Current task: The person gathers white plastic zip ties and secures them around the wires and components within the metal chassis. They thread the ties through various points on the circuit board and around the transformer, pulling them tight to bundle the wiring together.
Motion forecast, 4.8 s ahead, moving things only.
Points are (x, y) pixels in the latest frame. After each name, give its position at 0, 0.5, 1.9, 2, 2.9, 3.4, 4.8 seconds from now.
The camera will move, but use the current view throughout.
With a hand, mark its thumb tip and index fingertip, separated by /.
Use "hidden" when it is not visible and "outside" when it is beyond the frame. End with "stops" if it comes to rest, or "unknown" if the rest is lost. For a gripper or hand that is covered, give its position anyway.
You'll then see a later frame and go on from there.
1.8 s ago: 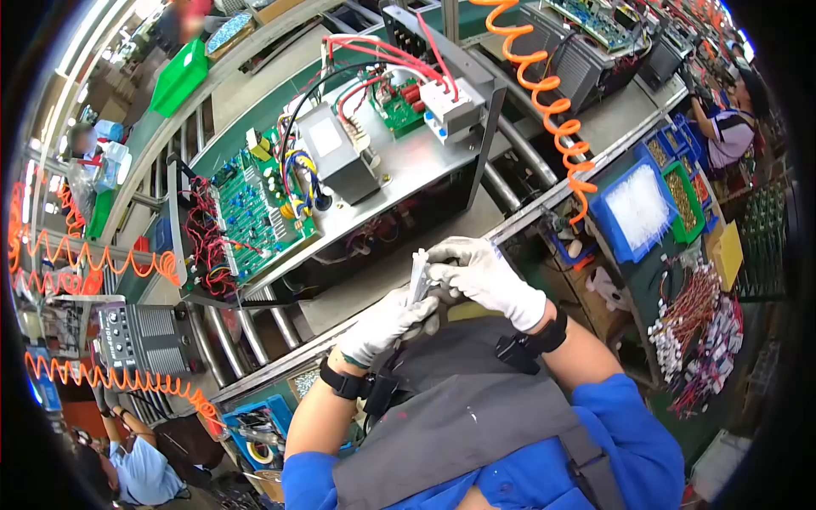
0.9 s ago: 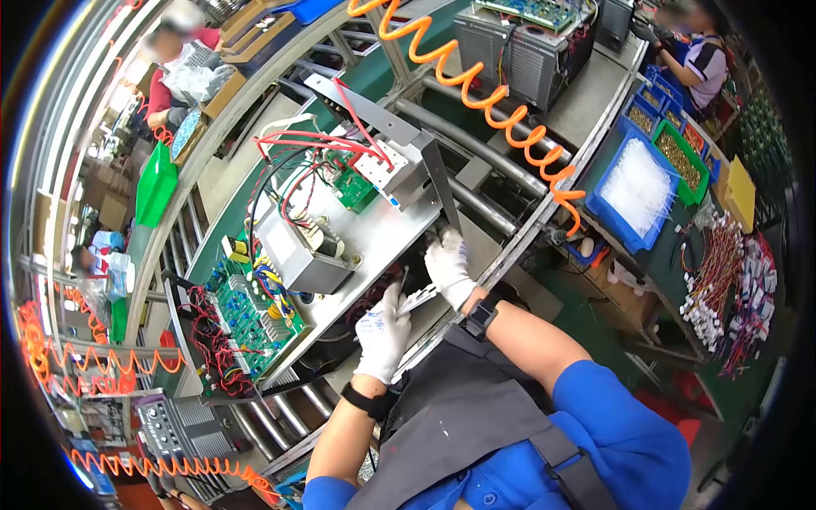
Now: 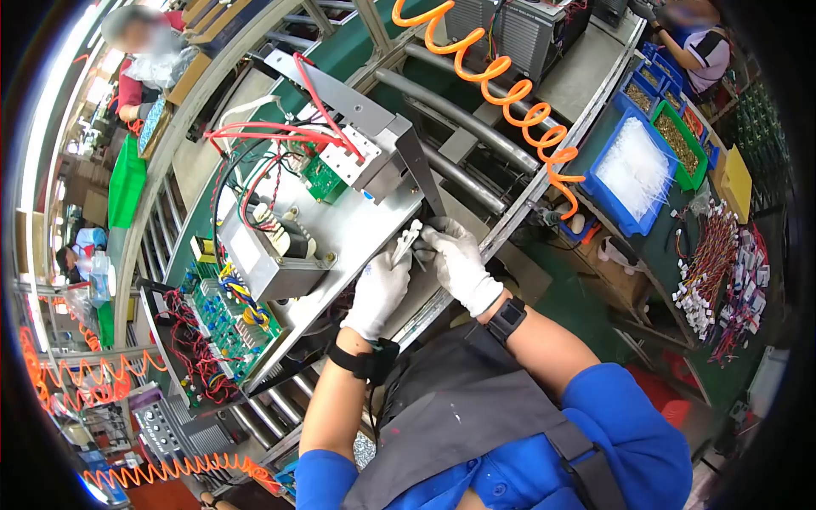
bundle of white zip ties: (404, 245) (408, 236) (408, 233) (410, 234) (393, 257) (428, 300) (368, 332)
single white zip tie: (420, 259) hidden hidden hidden (416, 245) (422, 240) (422, 240)
single white zip tie: hidden hidden hidden hidden hidden (430, 286) (366, 294)
left hand: (406, 253)/(404, 253) (413, 254)/(402, 239) (411, 252)/(406, 239) (411, 248)/(405, 236) (405, 249)/(413, 249) (424, 309)/(424, 307) (347, 318)/(344, 316)
right hand: (425, 229)/(428, 223) (436, 234)/(428, 223) (435, 235)/(430, 226) (435, 236)/(430, 227) (428, 240)/(421, 234) (423, 294)/(415, 280) (378, 294)/(375, 290)

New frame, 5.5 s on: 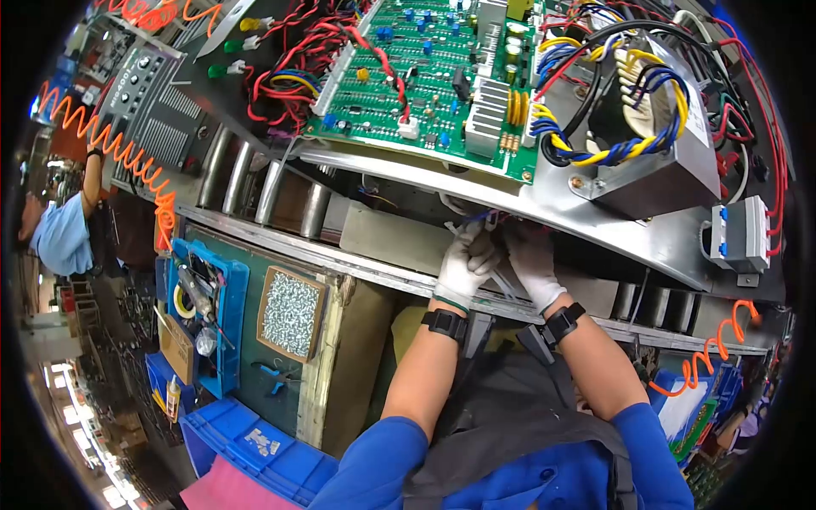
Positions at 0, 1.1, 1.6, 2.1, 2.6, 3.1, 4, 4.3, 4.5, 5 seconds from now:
bundle of white zip ties: (485, 261) (471, 274) (473, 278) (475, 275) (475, 276) (476, 278) (455, 249) (458, 240) (465, 267) (497, 282)
single white zip tie: (491, 222) (486, 236) (486, 236) (489, 235) (491, 235) (490, 236) (478, 243) (480, 257) (488, 251) (488, 251)
left hand: (472, 221)/(472, 238) (475, 247)/(475, 232) (478, 252)/(473, 238) (476, 248)/(470, 229) (479, 249)/(476, 235) (478, 252)/(473, 236) (469, 234)/(476, 234) (477, 232)/(476, 243) (473, 265)/(477, 268) (504, 299)/(507, 307)
right hand: (508, 245)/(500, 228) (502, 252)/(496, 238) (496, 259)/(489, 249) (499, 252)/(497, 248) (499, 254)/(497, 251) (498, 254)/(495, 249) (489, 264)/(491, 260) (493, 257)/(485, 268) (490, 259)/(486, 266) (550, 280)/(545, 276)

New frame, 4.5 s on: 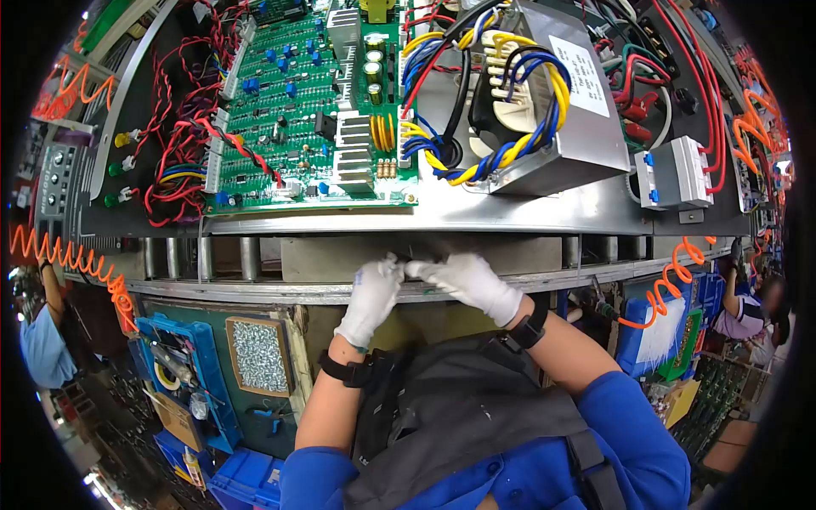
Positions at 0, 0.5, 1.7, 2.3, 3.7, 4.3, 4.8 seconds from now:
bundle of white zip ties: (395, 270) (429, 276) (393, 261) (386, 266) (406, 263) (377, 240) (367, 259)
single white zip tie: hidden (451, 253) hidden hidden hidden (412, 247) (411, 250)
left hand: (402, 267)/(407, 268) (440, 290)/(445, 297) (420, 236)/(408, 234) (417, 228)/(409, 231) (407, 227)/(409, 235) (398, 227)/(396, 241) (390, 255)/(386, 260)
right hand: (411, 263)/(411, 268) (482, 259)/(475, 256) (462, 246)/(448, 231) (441, 242)/(430, 225) (442, 236)/(430, 224) (430, 230)/(430, 217) (416, 235)/(417, 224)

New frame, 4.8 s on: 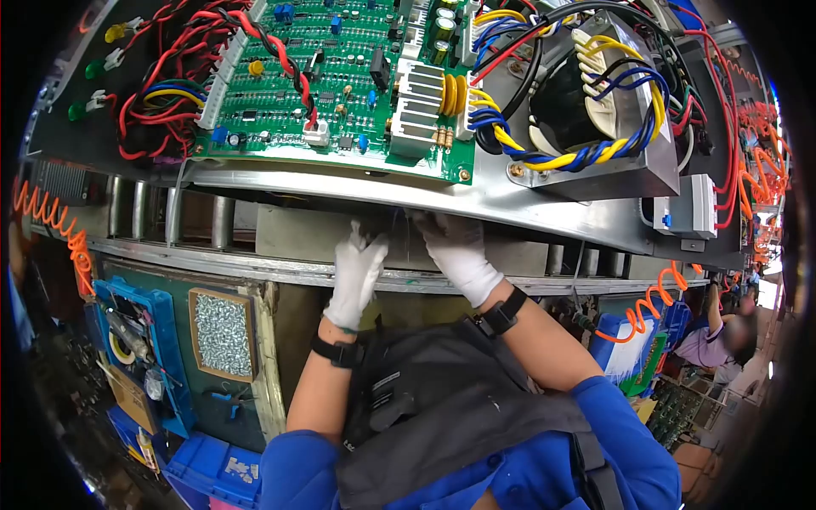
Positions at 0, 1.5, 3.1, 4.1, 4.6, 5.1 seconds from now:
bundle of white zip ties: (360, 240) hidden hidden (744, 256) hidden (698, 84)
left hand: (385, 238)/(380, 244) (402, 226)/(394, 231) (392, 246)/(387, 239) (754, 277)/(733, 261) unknown
right hand: (416, 220)/(419, 209) (427, 225)/(428, 211) (411, 233)/(405, 219) unknown

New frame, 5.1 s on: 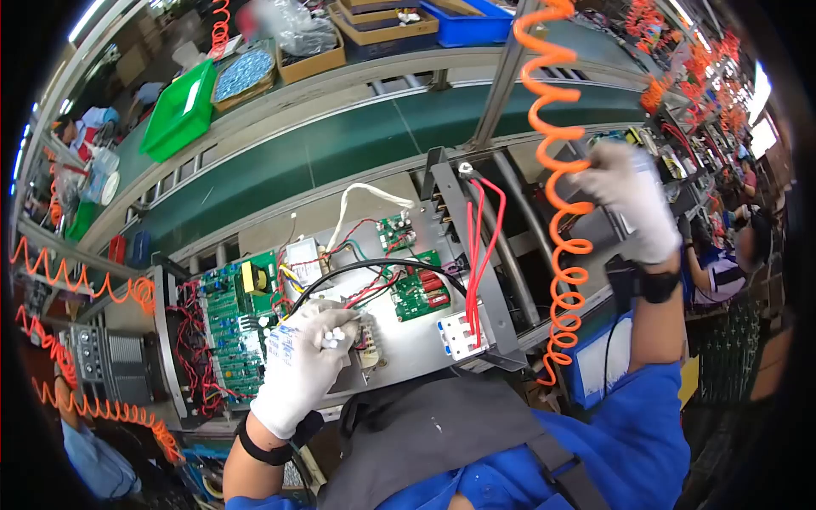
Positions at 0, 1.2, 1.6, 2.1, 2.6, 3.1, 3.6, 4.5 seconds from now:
bundle of white zip ties: (334, 337) (266, 246) (312, 208) (168, 242) (265, 263) (203, 311) (211, 318) (189, 304)
thin red wire with white connector: (286, 265) (286, 265) (286, 265) (286, 265) (265, 262) (217, 291) (216, 295) (216, 283)
left hand: (352, 330)/(354, 320) (284, 246)/(282, 255) (324, 218)/(310, 228) (193, 240)/(199, 253) (281, 274)/(280, 280) (221, 298)/(231, 299) (231, 308)/(240, 314) (222, 298)/(229, 297)
right hand: (578, 177)/(595, 174) (418, 234)/(411, 235) (409, 201)/(394, 199) (360, 233)/(343, 222) (315, 259)/(318, 249) (345, 284)/(341, 280) (343, 304)/(315, 301) (311, 301)/(306, 311)

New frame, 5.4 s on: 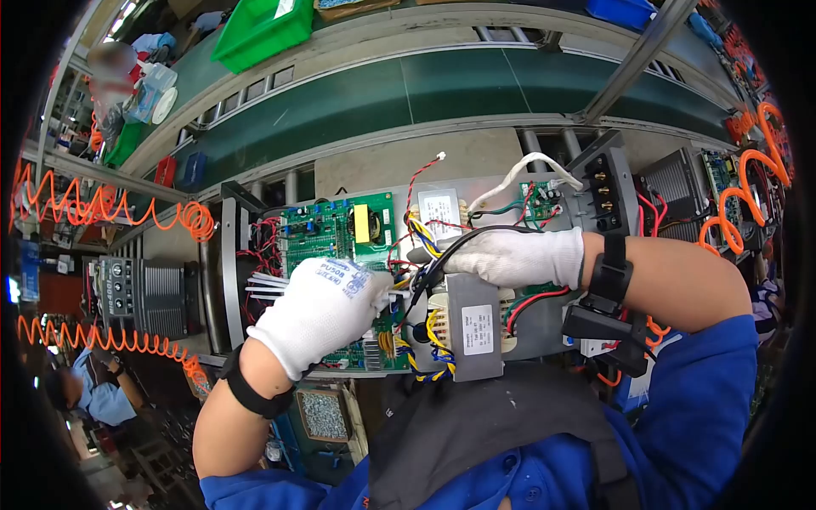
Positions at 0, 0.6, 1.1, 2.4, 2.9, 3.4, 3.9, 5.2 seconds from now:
bundle of white zip ties: (281, 286) (391, 276) (384, 187) (480, 268) (517, 257) (469, 245) (509, 243) (246, 370)
thin red wire with white connector: (398, 268) (416, 267) hidden hidden hidden hidden hidden hidden
twisted red and black wire with white connector: (413, 181) (413, 181) (432, 176) hidden hidden (525, 282) (531, 275) hidden
left hand: (379, 295)/(374, 294) (404, 274)/(406, 266) (426, 190)/(418, 211) (487, 270)/(485, 251) (533, 275)/(532, 263) (504, 255)/(511, 241) (511, 242)/(513, 227) (239, 331)/(245, 304)
right hand: (456, 271)/(440, 277) (455, 267)/(449, 279) (487, 270)/(479, 258) (502, 262)/(495, 259) (546, 284)/(542, 262) (540, 293)/(531, 277) (561, 220)/(554, 216) (556, 213)/(551, 205)

